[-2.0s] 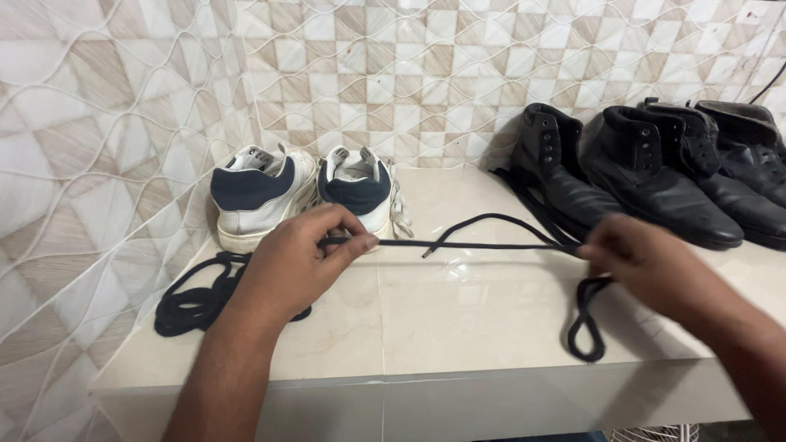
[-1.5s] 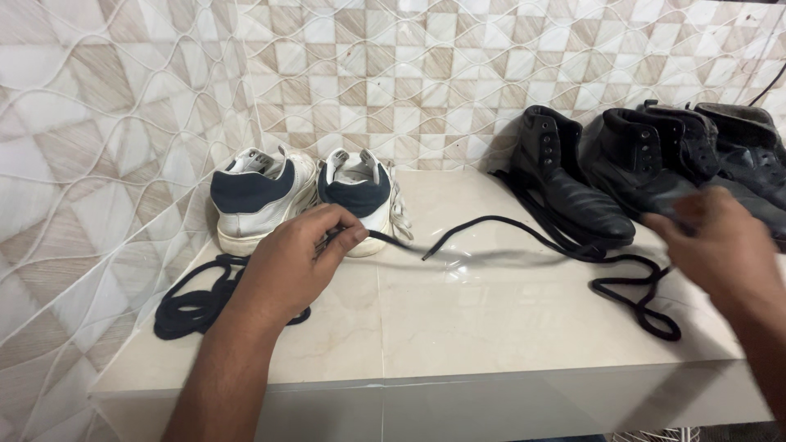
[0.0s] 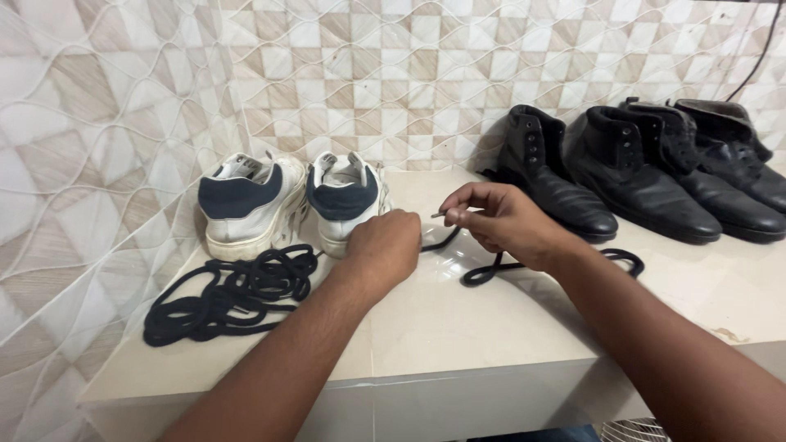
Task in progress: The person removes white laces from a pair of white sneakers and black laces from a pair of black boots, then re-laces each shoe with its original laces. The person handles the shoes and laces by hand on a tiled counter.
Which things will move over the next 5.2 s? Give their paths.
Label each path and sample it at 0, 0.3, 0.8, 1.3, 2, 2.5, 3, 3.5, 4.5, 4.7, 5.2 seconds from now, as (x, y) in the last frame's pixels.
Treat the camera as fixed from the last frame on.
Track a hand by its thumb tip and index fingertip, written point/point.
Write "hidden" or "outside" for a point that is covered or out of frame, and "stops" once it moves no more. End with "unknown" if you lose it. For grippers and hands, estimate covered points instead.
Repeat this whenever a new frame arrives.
black shoelace: (506, 266) (594, 256) (595, 258) (601, 256) (594, 260) (598, 258) (506, 191) (486, 192) (373, 275) (373, 275) (466, 234)
left hand: (408, 245)/(407, 243) (419, 254)/(406, 246) (434, 217)/(426, 214) (434, 211)/(437, 197) (441, 209)/(432, 200) (427, 179)/(419, 176) (365, 129)/(355, 128) (306, 122)/(297, 123) (119, 133)/(107, 136) (121, 129)/(111, 131) (211, 125)/(208, 122)
right hand: (454, 214)/(446, 212) (442, 231)/(440, 227) (441, 228)/(438, 222) (454, 201)/(450, 205) (446, 212)/(441, 207) (460, 225)/(457, 219) (587, 235)/(587, 217) (672, 248)/(674, 250) (639, 260)/(635, 262) (614, 271)/(625, 280) (731, 166)/(712, 188)

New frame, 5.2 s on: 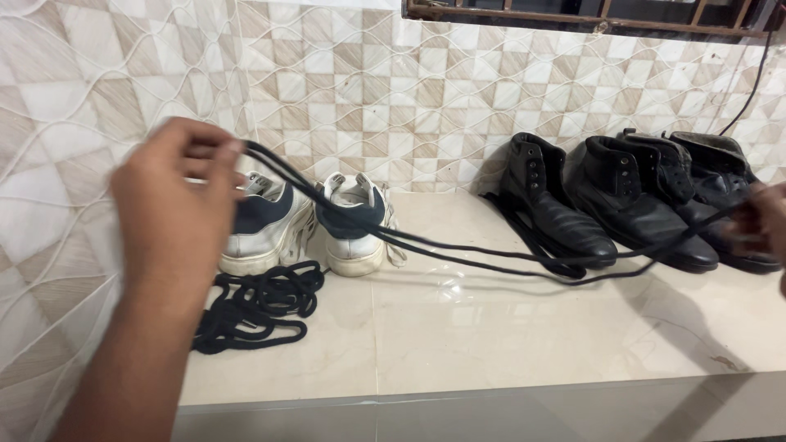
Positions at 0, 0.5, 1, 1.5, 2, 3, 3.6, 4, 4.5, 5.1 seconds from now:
black shoelace: (473, 255) (461, 299) (446, 295) (433, 286) (434, 295) (434, 300) (431, 298) (457, 305) (451, 255) (470, 249)
left hand: (238, 150)/(236, 147) (349, 199)/(350, 192) (408, 246)/(410, 236) (412, 245)/(410, 234) (425, 231)/(419, 220) (432, 227)/(427, 216) (422, 226)/(422, 223) (427, 233)/(429, 217) (407, 228)/(407, 227) (373, 242)/(370, 245)
right hand: (732, 194)/(715, 215) (522, 224)/(506, 207) (437, 240)/(428, 229) (432, 244)/(427, 235) (435, 248)/(422, 229) (432, 244)/(427, 233) (433, 254)/(428, 243) (439, 254)/(434, 251) (456, 279)/(442, 255) (545, 249)/(544, 247)

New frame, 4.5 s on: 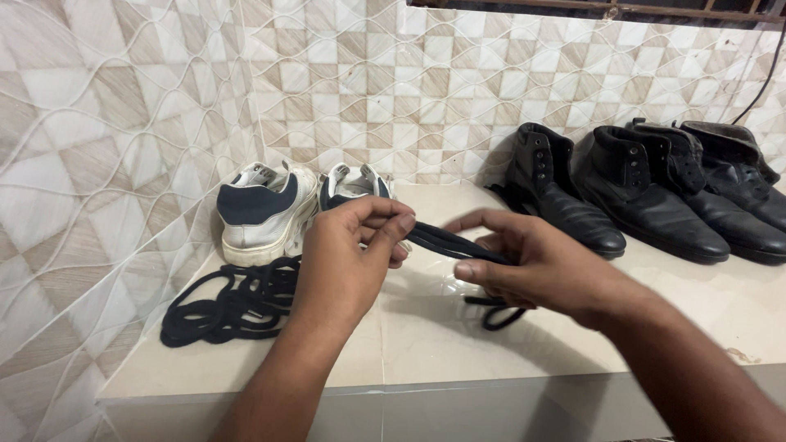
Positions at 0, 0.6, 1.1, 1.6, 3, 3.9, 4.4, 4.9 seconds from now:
black shoelace: (454, 247) (473, 241) (434, 254) (515, 234) (622, 204) (578, 220) (581, 230) (595, 232)
left hand: (410, 219)/(410, 219) (376, 234)/(372, 237) (334, 233)/(329, 238) (396, 179)/(392, 182) (565, 129)/(559, 120) (549, 148)/(546, 145) (543, 168)/(541, 153) (560, 180)/(547, 171)
right hand: (460, 271)/(446, 247) (549, 241)/(548, 239) (535, 255)/(515, 260) (660, 271)/(635, 271) (706, 292)/(700, 256) (649, 258)/(639, 246) (634, 257)/(638, 247) (634, 258)/(644, 240)

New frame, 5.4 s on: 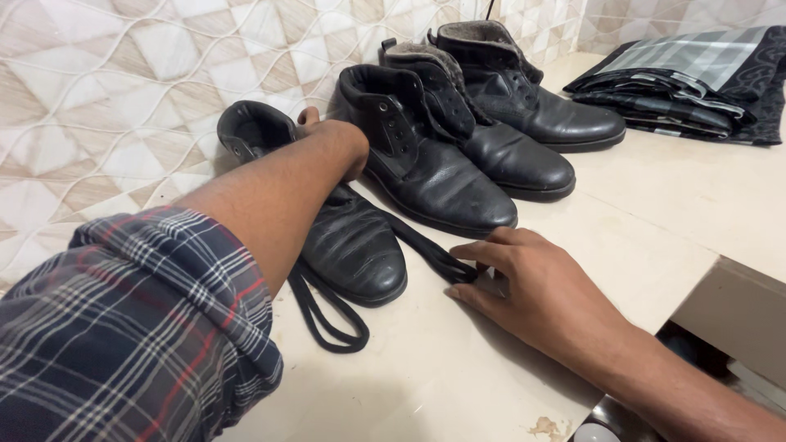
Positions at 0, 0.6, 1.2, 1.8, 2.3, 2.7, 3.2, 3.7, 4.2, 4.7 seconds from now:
black shoelace: (405, 232) (396, 218) (435, 251) stops
black leather ankle boot: (420, 162) (420, 162) (420, 162) (420, 162) (420, 162) (420, 162) (405, 148) (392, 148) stops
black fur-lined boot: (485, 135) (485, 135) (485, 135) (485, 135) (485, 135) (472, 125) (469, 119) (468, 119) (472, 121) (488, 122)
left hand: (332, 171)/(320, 175) (342, 157)/(332, 142) (378, 198)/(367, 195) (350, 206)/(347, 195) (367, 405)/(368, 369) (431, 318)/(427, 289) (502, 249)/(492, 180) (484, 250)/(474, 180) (491, 250)/(479, 182) (491, 245)/(481, 181)
right hand: (452, 291)/(456, 256) (453, 268)/(444, 252) (478, 292)/(476, 266) (417, 345)/(410, 311) (444, 220)/(464, 184) (481, 161)/(495, 116) (487, 160)/(485, 115) (479, 159)/(491, 110) (483, 158)/(497, 113) (495, 154)/(514, 111)

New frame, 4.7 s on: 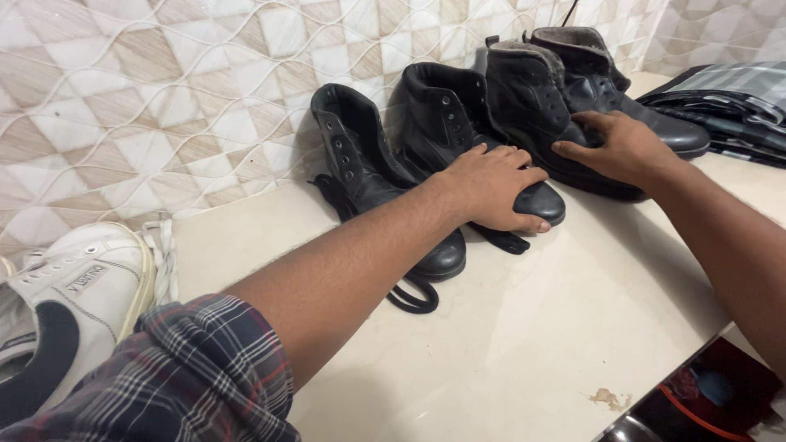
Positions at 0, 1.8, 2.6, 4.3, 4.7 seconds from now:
black leather ankle boot: (462, 135) (449, 130) (483, 147) stops
black fur-lined boot: (553, 120) (545, 124) (577, 120) hidden hidden
black fur-lined boot: (614, 98) (614, 98) (619, 89) (591, 89) (591, 89)
folded plaid cloth: (731, 110) (704, 119) outside hidden hidden
left hand: (544, 233)/(540, 175) (556, 192)/(530, 169) (558, 180)/(587, 114) (578, 234)/(575, 203) (363, 240)/(366, 194)
right hand: (555, 153)/(578, 114) (665, 125)/(688, 90) (629, 138)/(639, 85) unknown

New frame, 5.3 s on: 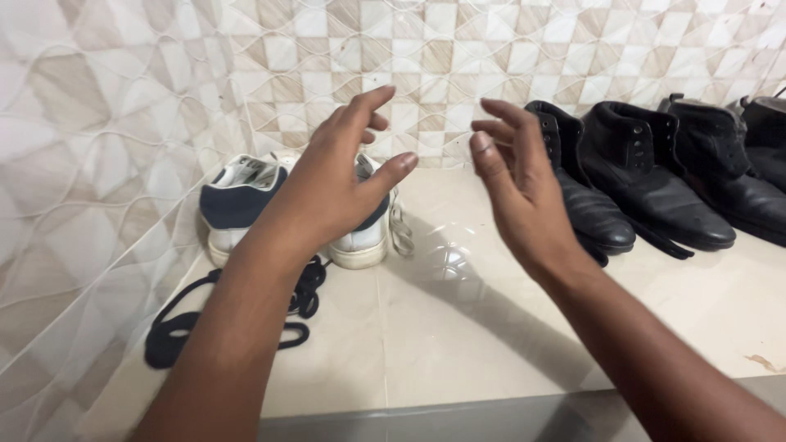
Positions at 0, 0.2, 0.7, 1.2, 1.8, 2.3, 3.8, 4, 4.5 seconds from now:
black shoelace: (190, 325) (190, 325) (259, 303) (228, 307) (296, 205) (367, 217) (374, 267) (376, 276) (426, 221)
left hand: (413, 164)/(389, 94) (340, 205)/(314, 145) (186, 303)/(177, 291) (180, 324)/(160, 319) (292, 267)/(285, 247) (308, 234)/(293, 276) (378, 275)/(359, 261) (376, 280)/(359, 266) (329, 282)/(323, 272)
right hand: (481, 143)/(486, 106) (447, 154)/(452, 115) (273, 305)/(264, 284) (221, 354)/(206, 291) (337, 146)/(304, 152) (451, 197)/(432, 214) (412, 259)/(394, 271) (394, 281)/(390, 303) (539, 205)/(534, 224)

